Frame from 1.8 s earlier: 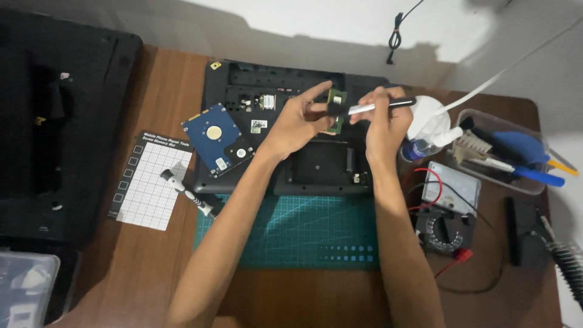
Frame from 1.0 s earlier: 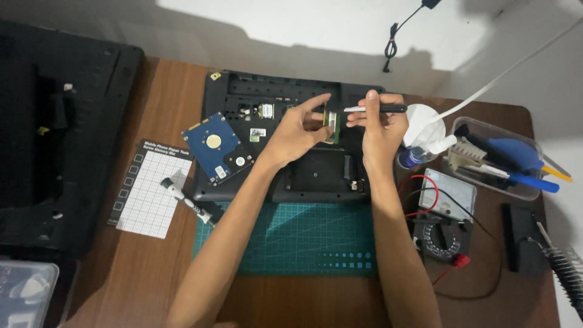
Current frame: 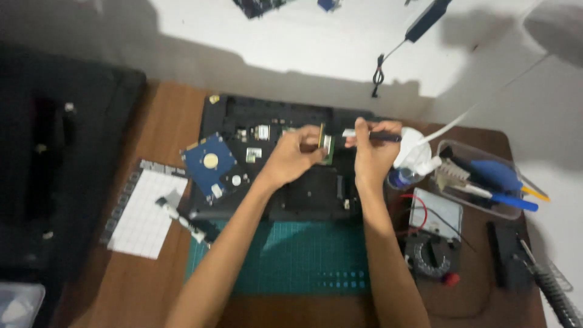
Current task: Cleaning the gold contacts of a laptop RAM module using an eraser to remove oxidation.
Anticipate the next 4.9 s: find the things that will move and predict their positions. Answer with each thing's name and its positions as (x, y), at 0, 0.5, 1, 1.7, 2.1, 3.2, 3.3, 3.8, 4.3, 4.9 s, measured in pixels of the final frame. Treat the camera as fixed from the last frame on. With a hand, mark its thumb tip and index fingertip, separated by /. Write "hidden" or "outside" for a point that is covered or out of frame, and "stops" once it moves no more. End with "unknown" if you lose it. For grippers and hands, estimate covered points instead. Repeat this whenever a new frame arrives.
black brush with silver ferrule: (363, 135) (367, 139) (356, 146) (364, 145) (362, 143) (360, 147) (360, 146) (356, 145) (356, 140) (360, 131)
left hand: (325, 153)/(329, 135) (325, 156)/(332, 134) (320, 149)/(326, 124) (313, 125)/(323, 123) (323, 140)/(326, 125) (327, 150)/(328, 124) (329, 152)/(329, 124) (323, 150)/(325, 124) (325, 151)/(327, 124) (322, 150)/(319, 113)
right hand: (360, 121)/(373, 130) (368, 119)/(377, 133) (367, 123)/(357, 144) (368, 119)/(357, 141) (372, 121)/(356, 139) (371, 121)/(351, 144) (367, 119)/(349, 142) (365, 119)/(349, 140) (360, 120)/(360, 133) (346, 123)/(356, 121)

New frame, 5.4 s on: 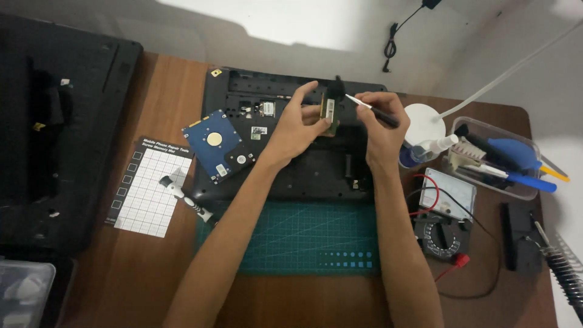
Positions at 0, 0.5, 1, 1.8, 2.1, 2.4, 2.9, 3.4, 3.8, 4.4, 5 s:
black brush with silver ferrule: (364, 106) (366, 108) (370, 106) (370, 103) (370, 105) (373, 101) (370, 104) (364, 104) (355, 112) (366, 107) (368, 103)
left hand: (332, 121)/(319, 83) (332, 121)/(323, 85) (332, 121)/(324, 87) (334, 126)/(331, 90) (335, 124)/(330, 91) (339, 125)/(334, 91) (331, 120)/(331, 88) (320, 107)/(330, 90) (320, 106)/(329, 95) (324, 114)/(327, 92) (330, 117)/(334, 97)
right hand: (356, 100)/(363, 97) (401, 89)/(370, 104) (377, 90)/(372, 100) (382, 89)/(373, 95) (382, 91)/(373, 95) (384, 89)/(376, 91) (380, 90)/(373, 95) (370, 94)/(365, 89) (363, 97)/(357, 100) (378, 90)/(367, 99) (380, 94)/(372, 97)

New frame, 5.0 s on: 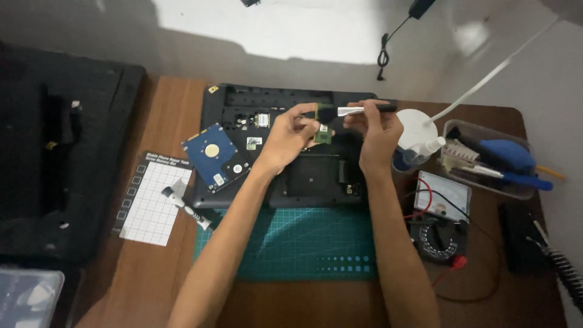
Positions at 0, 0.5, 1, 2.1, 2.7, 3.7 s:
green RAM module: (323, 124) (325, 122) (325, 119) (326, 121) (322, 117) (317, 113)
black brush with silver ferrule: (358, 110) (356, 127) (360, 125) (360, 111) (357, 111) (358, 126)
left hand: (322, 125)/(325, 106) (317, 120)/(320, 107) (324, 126)/(321, 104) (330, 134)/(325, 102) (321, 128)/(316, 93) (313, 116)/(310, 91)
right hand: (368, 101)/(362, 105) (361, 118)/(358, 123) (374, 106)/(362, 121) (387, 96)/(360, 105) (376, 98)/(355, 109) (381, 101)/(359, 121)

